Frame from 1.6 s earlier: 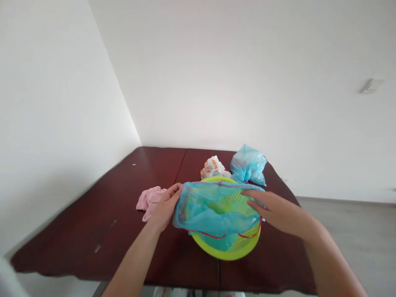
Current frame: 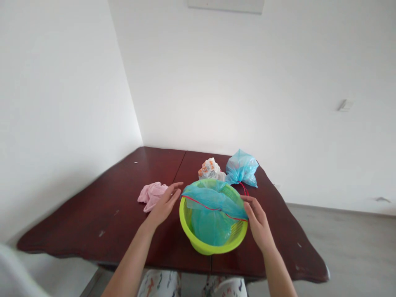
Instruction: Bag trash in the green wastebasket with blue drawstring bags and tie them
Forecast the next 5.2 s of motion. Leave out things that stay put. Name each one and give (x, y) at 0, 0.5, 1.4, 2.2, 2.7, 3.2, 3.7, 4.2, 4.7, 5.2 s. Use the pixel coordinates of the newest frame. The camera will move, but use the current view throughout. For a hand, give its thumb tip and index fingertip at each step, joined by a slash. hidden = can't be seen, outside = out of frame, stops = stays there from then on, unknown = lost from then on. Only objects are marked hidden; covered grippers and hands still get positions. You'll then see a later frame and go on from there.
blue drawstring trash bag: (213, 211) (218, 208) (218, 202) (219, 209) (222, 212) (225, 206) stops
crumpled white plastic bag with orange print: (211, 170) (211, 170) (211, 170) (211, 170) (211, 170) (211, 170) (207, 168) (220, 199) (215, 205) (211, 210)
left hand: (185, 195)/(186, 188) (188, 220)/(186, 212) (183, 218)/(186, 222) (214, 221)/(211, 215) (216, 213)/(210, 211) (213, 173)/(210, 156) (210, 176)/(207, 173) (205, 196)/(208, 191) unknown
right hand: (245, 202)/(240, 200) (246, 224)/(242, 225) (236, 236)/(230, 235) (230, 224)/(227, 233) (232, 223)/(227, 219) (240, 256)/(240, 239) (238, 257)/(238, 239) (238, 259)/(239, 240) (237, 257)/(239, 238) (239, 246)/(239, 237)

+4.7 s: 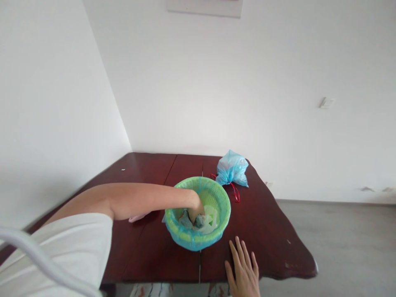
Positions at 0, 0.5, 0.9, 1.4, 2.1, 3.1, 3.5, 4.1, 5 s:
blue drawstring trash bag: (197, 216) (197, 216) (197, 216) (188, 214) (187, 223) (187, 227) (188, 227) (185, 224) (171, 217)
right hand: (228, 262)/(229, 242) (230, 250)/(229, 241) (223, 234)/(218, 216) (227, 232)/(225, 233) (208, 244)/(204, 254) (234, 224)/(232, 236) (223, 237)/(229, 219) (231, 213)/(233, 215) (240, 201)/(235, 199)

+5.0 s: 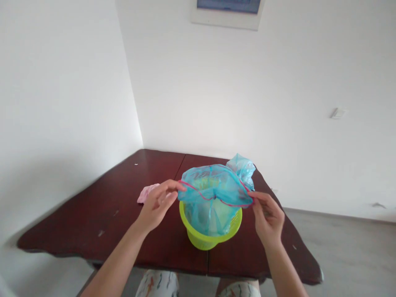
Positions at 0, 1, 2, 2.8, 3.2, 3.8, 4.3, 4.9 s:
blue drawstring trash bag: (213, 196) (209, 222) (209, 232) (211, 225) (209, 222) (206, 236) (204, 245) (193, 279)
left hand: (174, 199)/(179, 202) (163, 217)/(158, 213) (127, 224)/(143, 214) (152, 232)/(155, 189) (156, 273)/(159, 216) (164, 208)/(156, 191) (150, 224)/(153, 254) (107, 253)/(153, 214)
right hand: (254, 198)/(248, 196) (254, 230)/(257, 229) (287, 223)/(283, 234) (257, 213)/(290, 206) (246, 198)/(268, 195) (247, 244)/(264, 192) (258, 251)/(254, 198) outside/(254, 245)

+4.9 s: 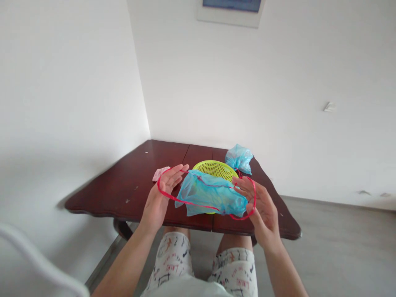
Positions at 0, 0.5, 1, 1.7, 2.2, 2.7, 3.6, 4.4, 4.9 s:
blue drawstring trash bag: (210, 195) (221, 196) (223, 194) (225, 193) (217, 179) (214, 174) (211, 160) stops
left hand: (161, 180)/(181, 167) (194, 200)/(188, 169) (195, 185)/(192, 171) (154, 162)/(187, 184) (176, 157)/(181, 154) (228, 172)/(230, 167) (213, 149)/(211, 164) (209, 139)/(213, 145) (209, 141)/(208, 152)
right hand: (250, 205)/(246, 180) (253, 209)/(276, 183) (254, 199)/(278, 178) (253, 189)/(269, 172) (249, 168)/(249, 152) (220, 175)/(214, 151) (217, 157)/(219, 147) (226, 151)/(225, 146) (215, 156)/(213, 151)

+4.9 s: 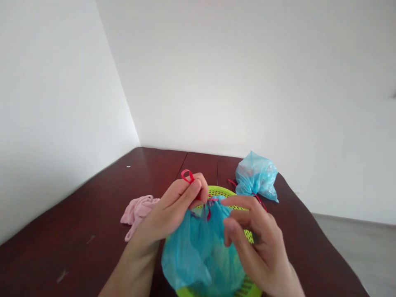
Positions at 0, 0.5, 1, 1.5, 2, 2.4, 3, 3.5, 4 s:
blue drawstring trash bag: (203, 250) (203, 258) (207, 272) (223, 241) (223, 240) (221, 241) (219, 246) (213, 251) (232, 238)
left hand: (204, 178)/(203, 204) (211, 208)/(225, 210) (223, 234)/(243, 267) (186, 173)/(207, 188) (198, 176)/(201, 199) (219, 206)/(223, 197) (229, 225)/(251, 196) (215, 212)/(221, 188) (224, 234)/(237, 181)
right hand: (221, 221)/(216, 203) (212, 216)/(215, 226) (225, 213)/(212, 204) (293, 184)/(287, 194) (294, 182)/(289, 179) (234, 206)/(246, 173) (231, 220)/(228, 192) (217, 224)/(222, 177) (247, 213)/(239, 189)

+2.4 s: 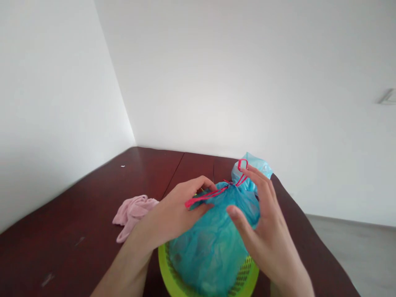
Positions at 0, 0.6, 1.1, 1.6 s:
blue drawstring trash bag: (213, 239) (211, 244) (205, 249) (224, 236)
left hand: (213, 205)/(217, 196) (222, 223)/(243, 193) (209, 210)/(214, 186) (217, 233)/(230, 179)
right hand: (227, 204)/(240, 172) (224, 218)/(222, 190) (210, 223)/(215, 175) (240, 210)/(232, 187)

